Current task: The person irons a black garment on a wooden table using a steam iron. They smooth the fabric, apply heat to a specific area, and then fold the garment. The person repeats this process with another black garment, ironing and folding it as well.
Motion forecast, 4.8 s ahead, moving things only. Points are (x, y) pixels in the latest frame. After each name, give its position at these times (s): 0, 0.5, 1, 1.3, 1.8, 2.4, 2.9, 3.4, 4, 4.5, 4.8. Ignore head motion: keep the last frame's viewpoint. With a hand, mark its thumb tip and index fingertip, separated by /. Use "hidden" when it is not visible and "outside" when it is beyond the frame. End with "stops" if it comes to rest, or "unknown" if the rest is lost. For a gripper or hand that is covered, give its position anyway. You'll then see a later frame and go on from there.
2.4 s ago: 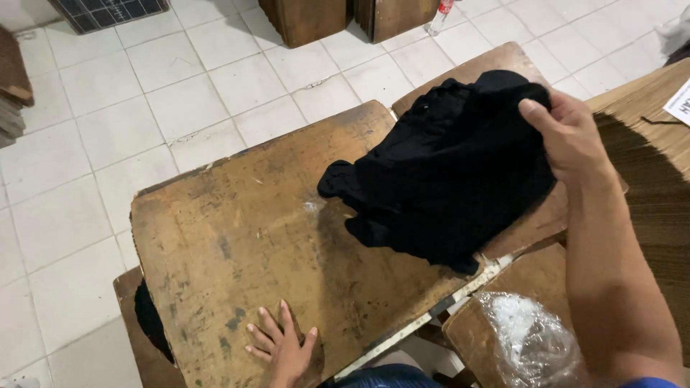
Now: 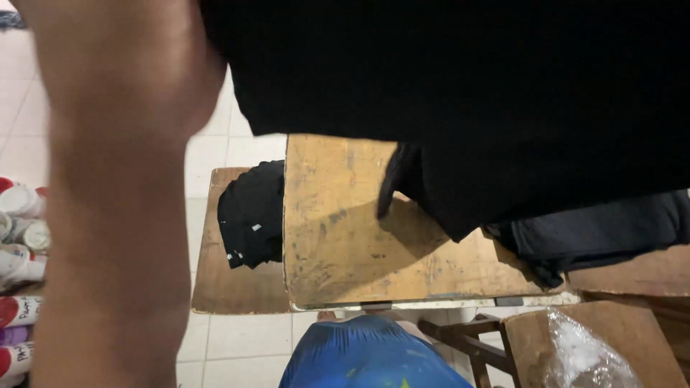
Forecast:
black T-shirt: hidden hidden (478, 165) (423, 188) (426, 170) (433, 191) (427, 190) (429, 178) (433, 173) (436, 170) (435, 167)

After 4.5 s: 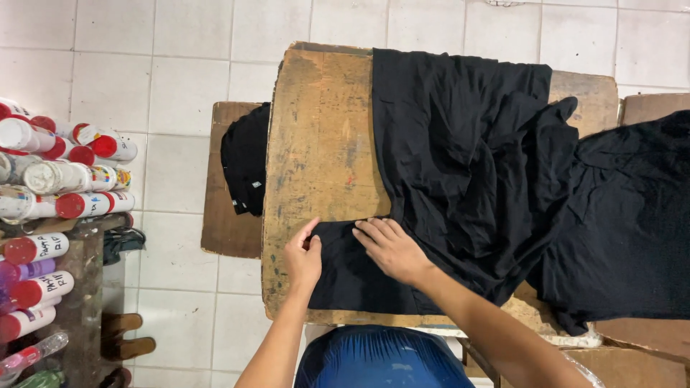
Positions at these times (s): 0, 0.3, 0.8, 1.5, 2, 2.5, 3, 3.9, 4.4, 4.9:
black T-shirt: (464, 178) (463, 174) (460, 177) (454, 186) (446, 197) stops
electric iron: hidden hidden hidden hidden hidden outside outside outside (361, 316) (370, 320)
left hand: (317, 238)/(316, 219) (316, 236)/(315, 216) (357, 256)/(352, 223) (388, 332)/(410, 300) (341, 332)/(347, 290) (325, 342)/(317, 305) (319, 342)/(313, 304) (302, 362)/(275, 331) (308, 312)/(295, 276) (298, 307)/(296, 274)
right hand: (364, 247)/(358, 229) (363, 259)/(353, 232) (365, 265)/(365, 224) (437, 324)/(426, 308) (372, 323)/(382, 286) outside/(418, 372) outside outside (339, 330)/(366, 332) (339, 335)/(367, 332)

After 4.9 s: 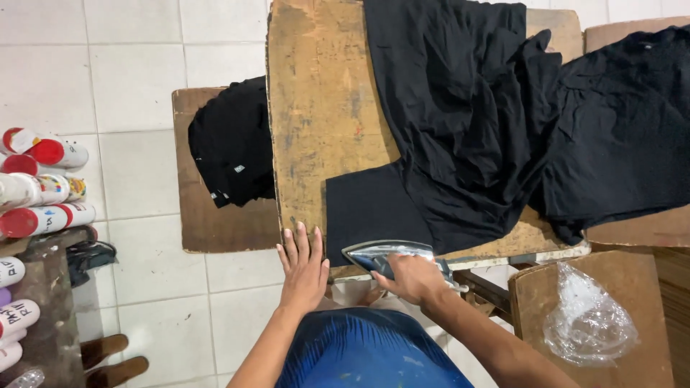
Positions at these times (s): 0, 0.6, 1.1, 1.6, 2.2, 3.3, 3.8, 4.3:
electric iron: (397, 262) (377, 246) (378, 241) (379, 260) (415, 285) outside outside outside
left hand: (326, 261)/(318, 230) (325, 260)/(318, 230) (324, 261)/(318, 229) (325, 261)/(317, 230) (327, 261)/(318, 230) (364, 309)/(350, 292) unknown
right hand: (374, 278)/(396, 272) (369, 249)/(388, 257) (361, 243)/(383, 255) (362, 259)/(384, 268) (402, 283)/(420, 294) outside outside (574, 341)/(566, 350)

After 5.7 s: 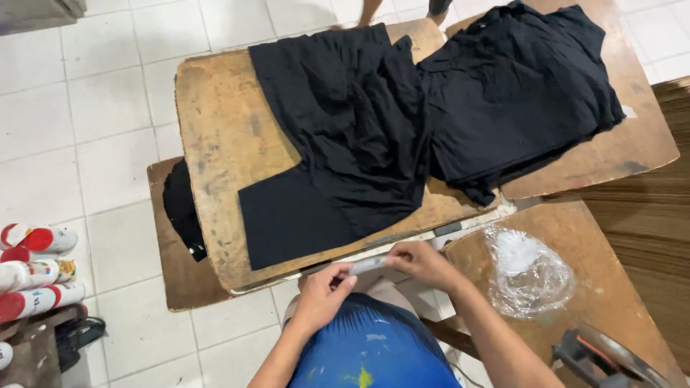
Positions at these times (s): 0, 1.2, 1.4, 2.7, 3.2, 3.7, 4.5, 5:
black T-shirt: (340, 140) (340, 140) (336, 134) outside outside (408, 50) (424, 115) (443, 31)
white label strip: (369, 264) (516, 282) stops
left hand: (353, 279)/(356, 268) (244, 241)/(232, 234) (249, 243)/(245, 244) outside outside (170, 11)/outside (259, 183)/(265, 183) outside
right hand: (383, 262)/(385, 268) (524, 278)/(532, 286) (443, 218)/(446, 218) unknown

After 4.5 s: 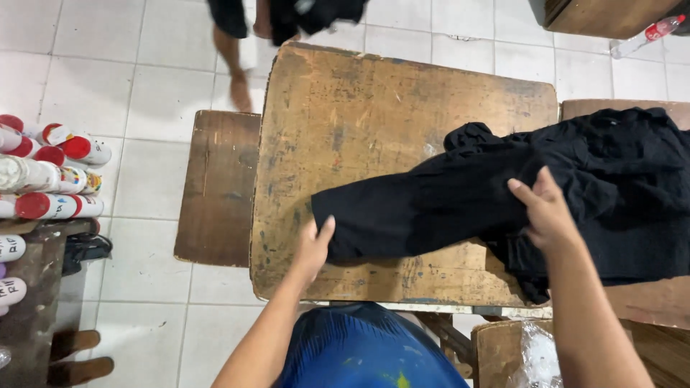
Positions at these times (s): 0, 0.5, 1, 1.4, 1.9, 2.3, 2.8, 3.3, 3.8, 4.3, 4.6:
black T-shirt: (512, 194) (593, 140) (546, 184) (515, 222) (515, 227) (513, 231) (515, 230) (517, 227) (523, 230) (522, 226) (511, 231)
left hand: (333, 216)/(334, 211) (512, 87)/(509, 45) (392, 134)/(383, 129) (323, 222)/(317, 209) (325, 253)/(313, 245) (335, 260)/(332, 234) (369, 282)/(372, 248) (369, 284)/(374, 251) (372, 287)/(378, 223) (367, 293)/(372, 231) (367, 295)/(370, 240)

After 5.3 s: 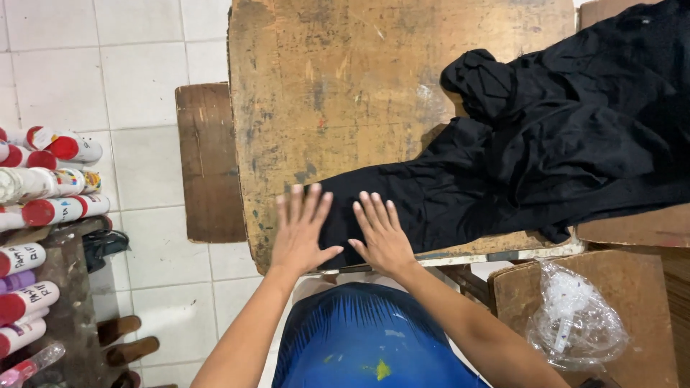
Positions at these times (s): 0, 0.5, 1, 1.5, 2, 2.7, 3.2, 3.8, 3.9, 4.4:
left hand: (342, 252)/(328, 194) (328, 259)/(306, 192) (324, 258)/(300, 196) (320, 242)/(299, 204) (331, 268)/(322, 268) (310, 278)/(308, 281) (355, 270)/(342, 233) (388, 325)/(377, 293) (382, 336)/(372, 306) (366, 332)/(364, 307)
right hand: (349, 242)/(355, 204) (339, 248)/(344, 210) (336, 249)/(348, 211) (326, 249)/(336, 210) (340, 270)/(350, 231) (354, 287)/(368, 250) (495, 369)/(495, 356) (568, 330)/(572, 326) (569, 332)/(569, 327) (579, 337)/(582, 350)

